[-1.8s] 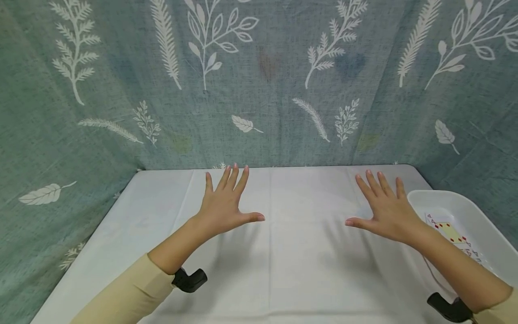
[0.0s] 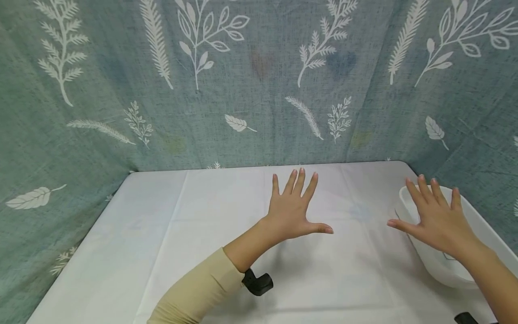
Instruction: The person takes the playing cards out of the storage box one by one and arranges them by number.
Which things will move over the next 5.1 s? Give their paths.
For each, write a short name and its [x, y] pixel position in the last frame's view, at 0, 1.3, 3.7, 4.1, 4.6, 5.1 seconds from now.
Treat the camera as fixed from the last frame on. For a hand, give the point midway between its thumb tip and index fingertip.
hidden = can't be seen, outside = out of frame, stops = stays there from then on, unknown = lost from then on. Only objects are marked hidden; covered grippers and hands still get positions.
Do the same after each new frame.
white plastic storage box: [453, 236] [453, 236] [425, 223] [415, 221] [404, 219] [393, 217]
four of diamonds card: [439, 226] [439, 226] [415, 216] [405, 215] [395, 212] [386, 212]
four of hearts card: hidden hidden [416, 225] [406, 223] [396, 222] [386, 221]
right hand: [388, 200] [447, 211] unknown

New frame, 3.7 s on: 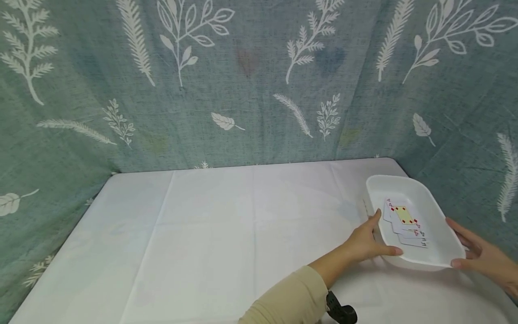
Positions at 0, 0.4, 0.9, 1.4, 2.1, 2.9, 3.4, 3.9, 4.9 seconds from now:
white plastic storage box: [413, 222] [403, 220] [393, 217] [382, 217] [362, 214] [345, 216] [338, 217] [326, 218] [302, 217]
four of diamonds card: [403, 214] [394, 213] [384, 211] [375, 210] [356, 208] [341, 209] [334, 210] [324, 211] [304, 210]
four of hearts card: [404, 223] [395, 222] [385, 220] [375, 219] [356, 217] [340, 218] [334, 219] [323, 220] [302, 219]
left hand: [379, 227] [370, 226] [361, 226] [350, 225] [330, 224] [312, 226] [304, 227] [291, 228] [266, 228]

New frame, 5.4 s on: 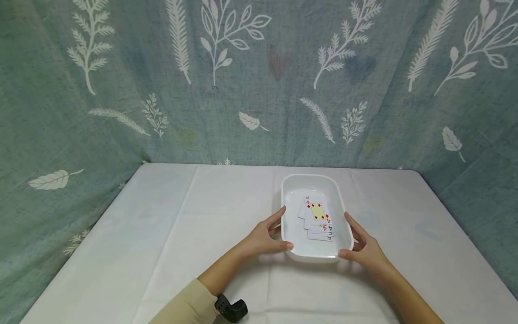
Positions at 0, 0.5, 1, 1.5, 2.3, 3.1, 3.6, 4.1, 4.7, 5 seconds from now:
four of diamonds card: [317, 211] [316, 211] [316, 210] [316, 210] [316, 210] [316, 210] [315, 209] [317, 199] [310, 189] [291, 181]
left hand: [279, 224] [277, 223] [274, 219] [274, 194] [301, 196] [301, 205] [298, 203] [301, 191] [294, 178] [276, 171]

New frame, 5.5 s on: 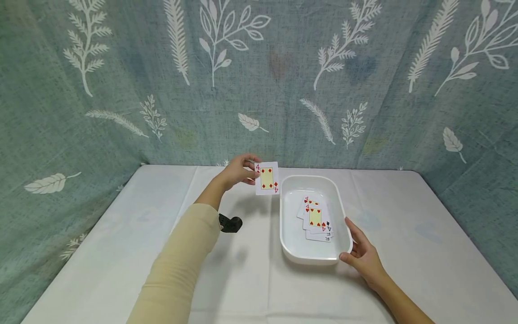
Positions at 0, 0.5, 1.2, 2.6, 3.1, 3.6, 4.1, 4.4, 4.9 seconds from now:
four of diamonds card: [266, 178] [259, 187] [260, 198] stops
left hand: [251, 169] [244, 177] [246, 188] [249, 189] [251, 183] [264, 180] [288, 184] [299, 190] [310, 206]

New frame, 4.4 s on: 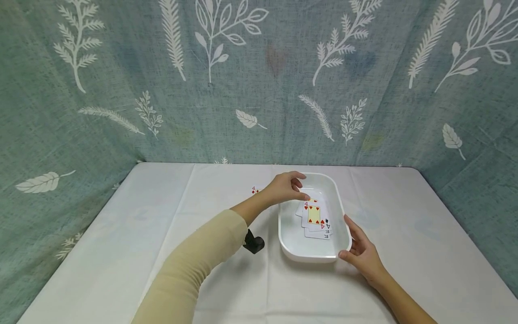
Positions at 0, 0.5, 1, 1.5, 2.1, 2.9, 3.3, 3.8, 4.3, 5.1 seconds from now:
four of hearts card: [314, 214] [314, 214] [314, 220] [314, 213] [313, 209] [289, 186] [267, 180] [243, 182] [235, 189] [236, 194]
left hand: [298, 187] [309, 204] [300, 213] [299, 207] [300, 198] [276, 173] [256, 167] [233, 169] [225, 176] [226, 181]

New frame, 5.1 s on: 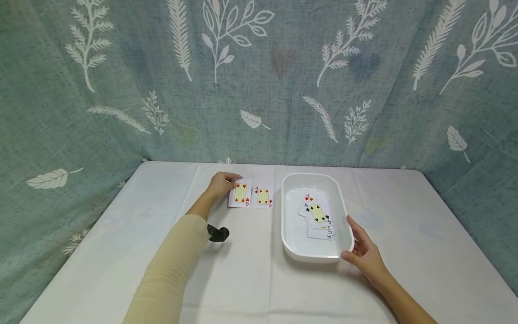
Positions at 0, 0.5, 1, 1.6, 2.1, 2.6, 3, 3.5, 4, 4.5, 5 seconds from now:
left hand: [230, 181] [229, 183] [230, 184] [230, 185] [228, 182] [233, 174] [245, 176] [266, 176] [294, 182] [307, 190] [307, 205]

